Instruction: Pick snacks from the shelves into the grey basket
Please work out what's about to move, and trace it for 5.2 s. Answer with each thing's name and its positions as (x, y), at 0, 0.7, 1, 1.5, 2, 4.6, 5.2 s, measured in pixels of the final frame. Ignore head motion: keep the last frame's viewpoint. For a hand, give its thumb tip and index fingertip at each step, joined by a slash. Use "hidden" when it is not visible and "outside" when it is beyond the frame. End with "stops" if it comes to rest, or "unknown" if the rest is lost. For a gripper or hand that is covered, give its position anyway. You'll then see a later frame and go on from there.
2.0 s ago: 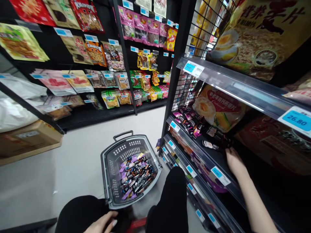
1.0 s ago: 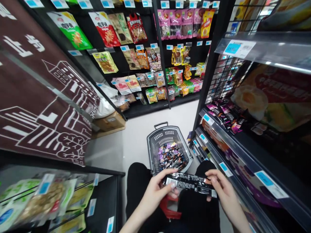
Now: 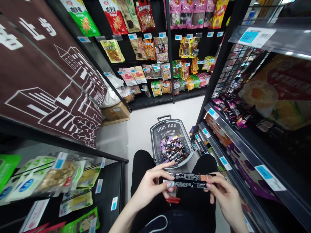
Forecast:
black and orange stick packet: (187, 181) (181, 179) (181, 177) (187, 176) (184, 172) hidden hidden
black and orange stick packet: hidden hidden hidden hidden hidden (210, 178) (196, 179)
left hand: (171, 183)/(174, 182) (171, 178)/(161, 175) (163, 173)/(154, 169) (164, 184)/(168, 167) (164, 171)/(169, 170) (191, 175)/(193, 158) unknown
right hand: (208, 183)/(206, 184) (197, 181)/(207, 187) (205, 182)/(207, 181) (221, 184)/(211, 173) (204, 176)/(202, 178) (239, 177)/(231, 183) unknown

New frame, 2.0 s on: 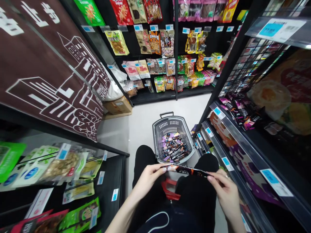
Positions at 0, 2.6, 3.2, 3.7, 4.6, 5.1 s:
black and orange stick packet: hidden (217, 179) (201, 179) (190, 178) (191, 173) (190, 173)
left hand: (167, 168)/(173, 168) (198, 175)/(198, 157) unknown
right hand: (209, 176)/(207, 178) (248, 181)/(239, 186) unknown

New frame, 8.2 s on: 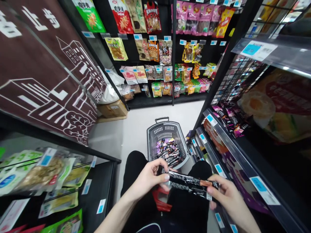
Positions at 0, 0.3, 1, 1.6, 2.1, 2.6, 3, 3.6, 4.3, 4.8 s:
black and orange stick packet: (189, 184) (184, 179) (183, 181) (183, 181) (184, 181) (186, 188) (182, 185) (174, 181) (171, 178) hidden
left hand: (170, 176)/(166, 171) (167, 178)/(168, 173) (170, 180)/(174, 174) (175, 183)/(177, 186) (170, 174)/(173, 161) (162, 179)/(162, 178) (163, 184)/(166, 178) (156, 182)/(157, 184) (160, 176)/(161, 175) (155, 176)/(157, 174)
right hand: (206, 188)/(205, 188) (209, 187)/(206, 179) (204, 187)/(203, 190) (196, 185)/(203, 192) (197, 185)/(206, 184) (216, 196)/(213, 196) (204, 196)/(199, 188) (193, 179)/(195, 189) (190, 175)/(187, 174) (208, 140)/(210, 137)

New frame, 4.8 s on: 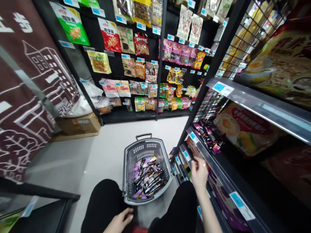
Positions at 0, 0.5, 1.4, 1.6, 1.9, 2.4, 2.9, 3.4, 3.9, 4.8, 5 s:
black and purple stick packet: hidden (226, 149) (165, 213) (167, 208) (167, 217) (172, 224) (152, 204) (163, 217) (167, 219) outside outside
right hand: (194, 160)/(195, 157) (227, 152)/(226, 149) (187, 207)/(185, 199) (188, 209)/(189, 203) (184, 221)/(185, 214) (184, 201)/(185, 184) (166, 223)/(164, 207) (183, 213)/(187, 199) (179, 217)/(181, 217) (173, 232)/outside outside

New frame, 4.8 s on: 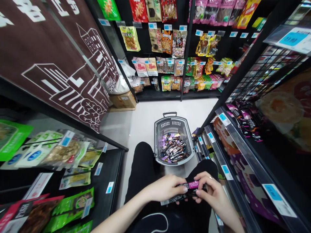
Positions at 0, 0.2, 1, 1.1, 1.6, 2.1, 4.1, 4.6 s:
black and purple stick packet: (182, 194) (180, 197) (178, 196) (179, 196) (184, 189) (186, 181) hidden hidden
black and purple stick packet: hidden hidden hidden hidden hidden hidden (262, 125) (195, 173)
left hand: (189, 190)/(189, 194) (188, 191)/(188, 198) (186, 189)/(189, 198) (187, 190)/(189, 197) (181, 205)/(187, 199) (172, 195)/(180, 182) unknown
right hand: (196, 190)/(199, 192) (193, 193)/(197, 194) (192, 186)/(194, 189) (191, 184)/(197, 189) (201, 175)/(201, 170) (210, 173)/(208, 170) (278, 141)/(267, 140) (214, 181)/(209, 171)

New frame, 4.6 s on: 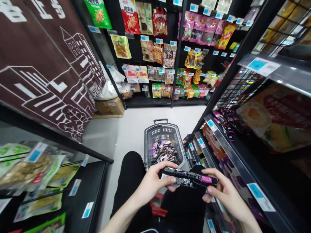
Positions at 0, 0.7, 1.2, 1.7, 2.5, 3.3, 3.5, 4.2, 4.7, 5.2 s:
black and purple stick packet: (189, 179) (179, 182) (178, 181) (179, 178) (180, 174) (171, 195) (171, 198) (175, 177) hidden hidden
left hand: (178, 178)/(178, 168) (170, 182)/(172, 180) (172, 182)/(166, 185) (165, 178)/(164, 169) (159, 175)/(161, 171) (171, 203)/(173, 198) (176, 203)/(177, 198) (163, 176)/(163, 175) (157, 173)/(158, 165) (160, 178)/(164, 171)
right hand: (207, 185)/(202, 176) (198, 187)/(196, 185) (192, 182)/(199, 190) (199, 180)/(205, 179) (201, 186)/(201, 175) (184, 181)/(183, 186) (183, 183)/(178, 184) (189, 168)/(190, 169) (209, 138)/(208, 137) (236, 126)/(234, 126)

